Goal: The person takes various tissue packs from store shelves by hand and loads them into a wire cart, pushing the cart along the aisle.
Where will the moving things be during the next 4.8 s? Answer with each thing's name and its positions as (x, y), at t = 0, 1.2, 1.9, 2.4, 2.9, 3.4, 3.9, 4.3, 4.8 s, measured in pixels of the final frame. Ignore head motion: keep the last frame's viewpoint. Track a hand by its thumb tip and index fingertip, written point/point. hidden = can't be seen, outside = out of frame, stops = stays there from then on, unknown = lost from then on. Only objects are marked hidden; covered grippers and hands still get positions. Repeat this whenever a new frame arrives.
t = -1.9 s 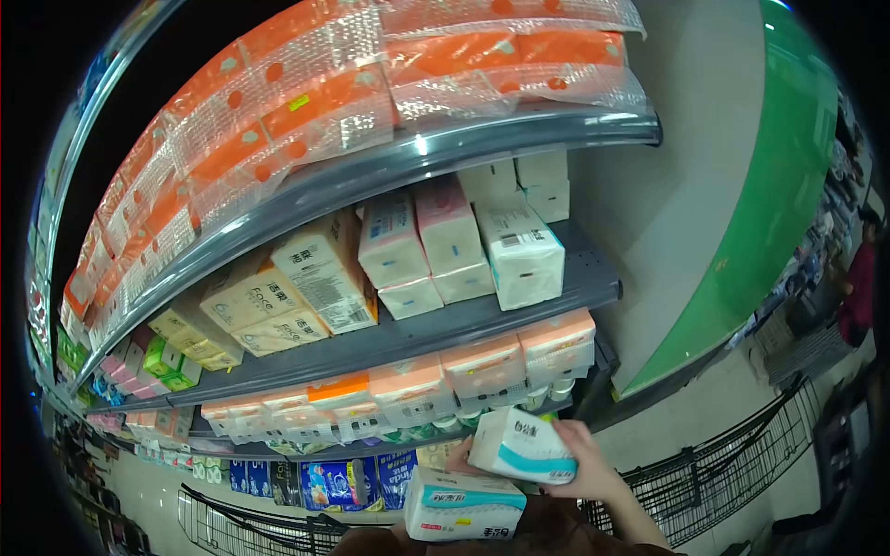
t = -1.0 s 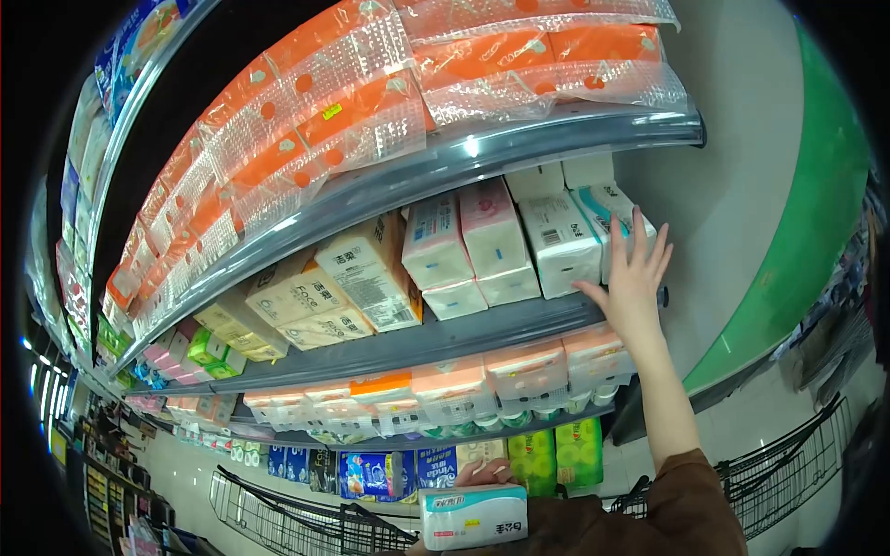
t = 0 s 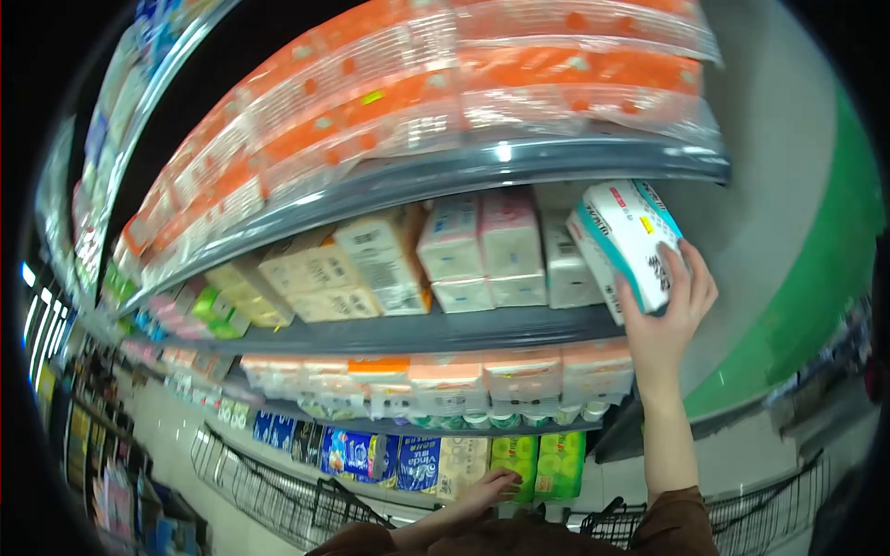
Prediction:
white and teal tissue pack with yellow sticker: (629, 246) (513, 255) stops
black wire cart: (285, 493) (285, 493) (204, 493) (182, 454) (178, 460) (308, 489) stops
orange and cream tissue multipack: (306, 267) (306, 267) (306, 267) (306, 267) (306, 267) (292, 243) (201, 381) (238, 509) (246, 486)
left hand: (511, 475)/(518, 478) outside (298, 545)/(303, 544) (288, 517)/(293, 515) (277, 522)/(285, 516) (267, 507)/(273, 503) (259, 505)/(266, 502) (242, 532)/(251, 515) (220, 510)/(238, 508)
right hand: (629, 282)/(668, 249) (339, 548)/(354, 534) (322, 497)/(322, 489) (303, 472)/(304, 468) (302, 418)/(310, 402) (280, 280)/(270, 252) (199, 432)/(176, 423) (198, 511)/(202, 489) (272, 489)/(277, 486)

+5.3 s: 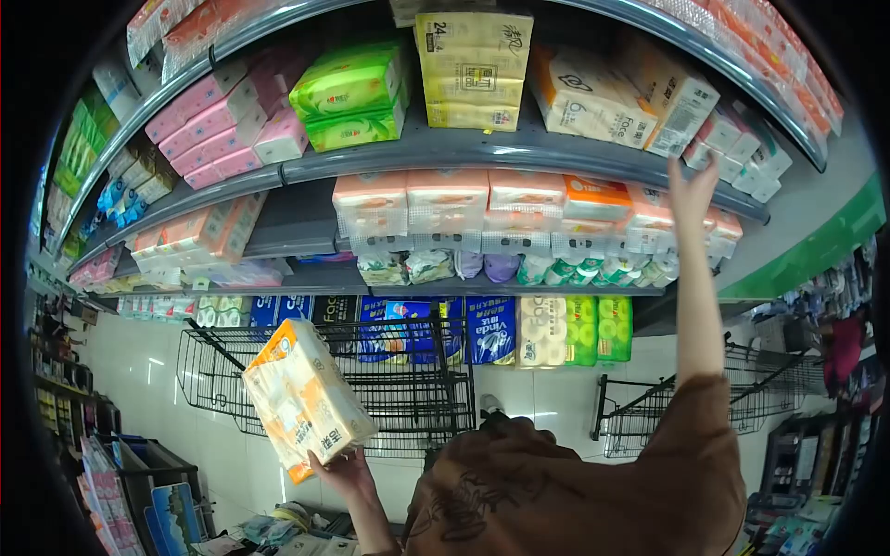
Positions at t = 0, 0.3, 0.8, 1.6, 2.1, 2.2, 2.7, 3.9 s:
orange and cream tissue multipack: (309, 399) (331, 407) (336, 405) (227, 380) stops
orange and cream tissue multipack: (674, 106) (675, 80) (731, 191) (366, 417) (309, 387) stops
orange and cream tissue multipack: (594, 103) (594, 103) (594, 103) (594, 103) (594, 103) (594, 103) (591, 93) (498, 382)
left hand: (308, 454)/(318, 433) (339, 460)/(345, 441) (333, 456)/(343, 443) (290, 443)/(297, 436) (385, 519)/(390, 519) (388, 519)/(392, 520) (383, 454)/(386, 452) (445, 466)/(450, 458)
right hand: (667, 157)/(709, 156) (656, 86)/(719, 95) (743, 262)/(815, 283) (369, 430)/(385, 379) (335, 419)/(331, 405) (356, 402)/(352, 388) (583, 136)/(601, 117) (575, 422)/(612, 365)

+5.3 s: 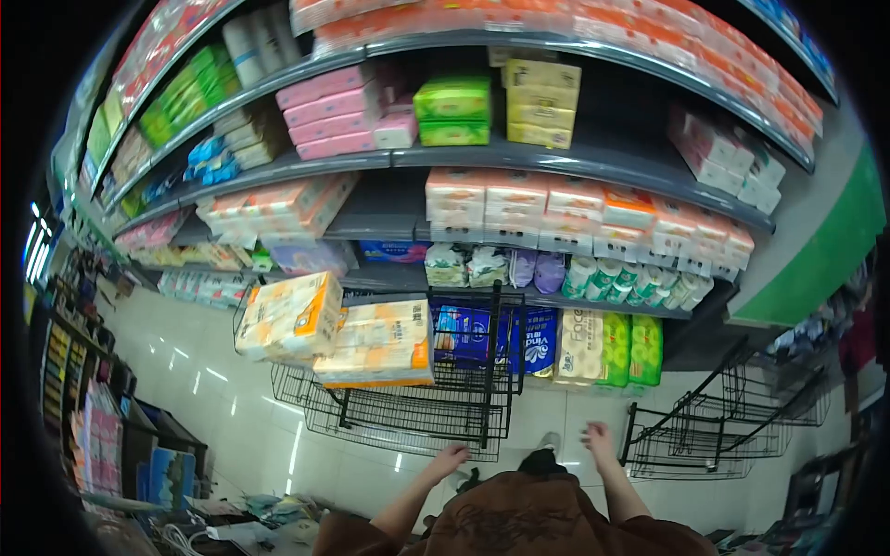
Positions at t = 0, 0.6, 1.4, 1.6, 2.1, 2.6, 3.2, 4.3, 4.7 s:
yellow pocket tissue pack: (542, 103) (542, 103) (542, 100) (582, 108) (626, 119) (649, 128) (639, 164) (596, 227) (588, 225)
yellow pocket tissue pack: (508, 56) (508, 56) (508, 56) (508, 56) (529, 63) (557, 67) (660, 155) (565, 252) (555, 244)
stack of yellow pocket tissue packs: hidden hidden hidden (574, 59) (574, 59) (574, 59) (574, 59) (538, 83) (564, 88)
left hand: (469, 452)/(469, 451) (613, 324)/(611, 317) (553, 99)/(517, 86) (573, 107)/(544, 92) (542, 64)/(512, 39) (552, 73)/(530, 47) (637, 203)/(636, 168) (539, 269)/(556, 259) (531, 264)/(548, 255)
right hand: (588, 430)/(585, 428) (628, 385)/(624, 383) (640, 196)/(642, 175) (612, 136)/(622, 115) (632, 127)/(644, 117) (669, 121)/(654, 118) (686, 180)/(678, 174) (560, 62)/(548, 76) (587, 74)/(572, 85)

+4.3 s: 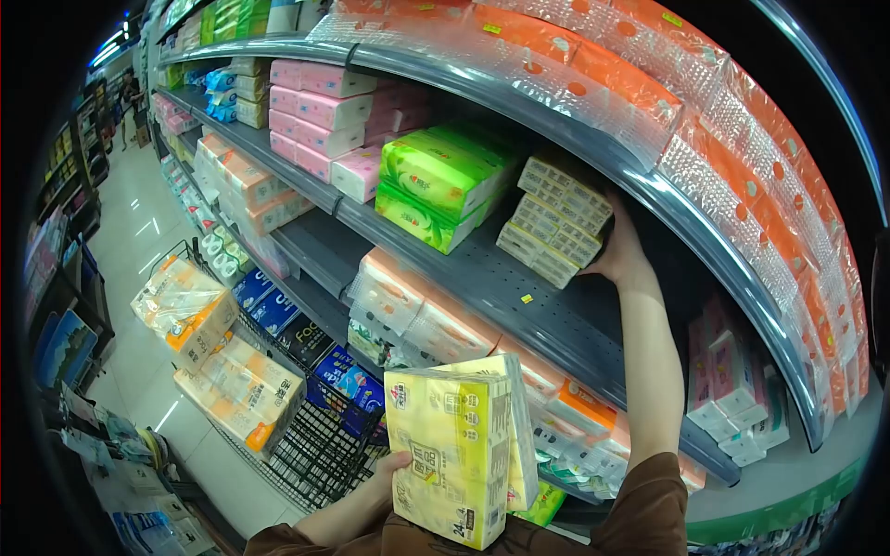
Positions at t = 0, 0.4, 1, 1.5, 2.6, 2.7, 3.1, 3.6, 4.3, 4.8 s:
yellow pocket tissue pack: (517, 431) (508, 427) (500, 463) hidden (183, 527) (190, 523) hidden hidden hidden hidden
yellow pocket tissue pack: (445, 456) (433, 446) (426, 485) outside (159, 532) (156, 508) (161, 391) (186, 375) (183, 368) (183, 368)
stack of yellow pocket tissue packs: (563, 207) (596, 232) (627, 304) (510, 533) (324, 444) (333, 450) stops
left hand: (401, 454)/(441, 444) (392, 448)/(432, 436) (383, 490)/(425, 472) outside (158, 539)/(172, 531) (155, 514)/(170, 506) (160, 397)/(177, 398) (188, 353)/(200, 362) (242, 489)/(243, 484) outside
right hand: (614, 192)/(588, 200) (640, 228)/(611, 231) (685, 330)/(652, 319) outside/(536, 546) (245, 506)/(244, 494) (200, 513)/(196, 506) (260, 505)/(264, 499) outside outside outside

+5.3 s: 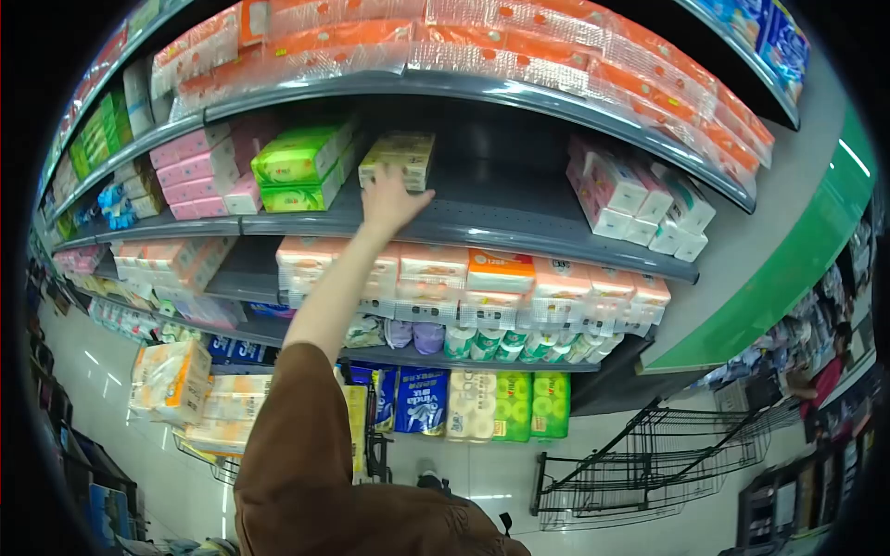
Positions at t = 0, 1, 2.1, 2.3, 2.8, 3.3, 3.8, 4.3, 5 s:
yellow pocket tissue pack: (398, 160) (457, 354) outside outside (255, 480) (236, 455) stops
left hand: (428, 196)/(401, 171) (508, 438)/(461, 409) outside outside outside (224, 507)/(224, 502) (198, 477)/(206, 476) (165, 236)/(186, 225) (262, 144)/(279, 147)
right hand: (517, 552)/(514, 552) (556, 360)/(504, 334) outside outside (264, 466)/(265, 471) (248, 486)/(255, 488) (186, 385)/(192, 371) (332, 164)/(351, 160) (318, 133)/(318, 139)

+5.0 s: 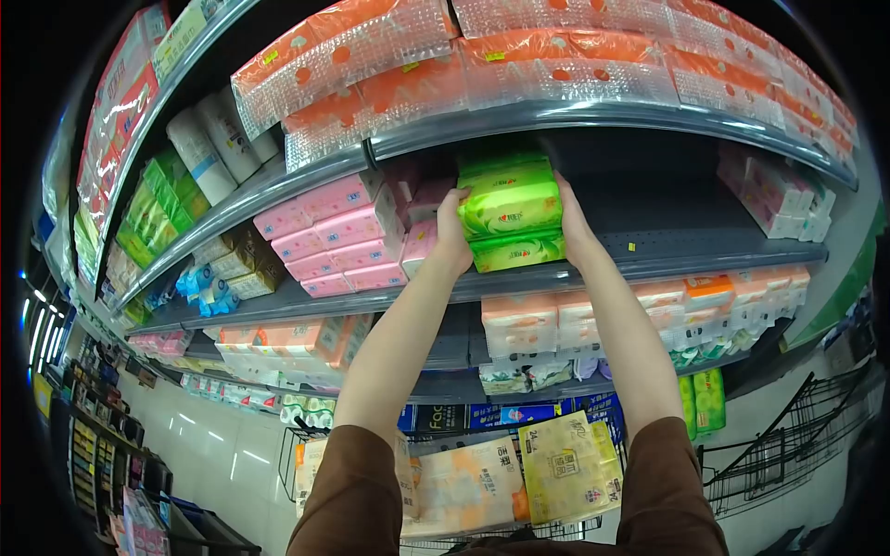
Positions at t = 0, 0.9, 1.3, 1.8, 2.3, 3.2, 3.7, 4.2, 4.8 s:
stack of green tissue packs: (510, 211) (575, 525) outside outside (522, 550) (509, 537) (514, 534) (514, 534) hidden
left hand: (468, 187)/(488, 189) outside/(477, 517) outside outside (503, 518)/(514, 522) (480, 504)/(483, 503) (469, 545)/(466, 538) outside outside
right hand: (563, 170)/(538, 175) (645, 540)/(653, 507) outside outside outside/(557, 549) (532, 527)/(536, 526) (524, 552)/(522, 549) (470, 498)/(470, 476) (516, 183)/(541, 143)

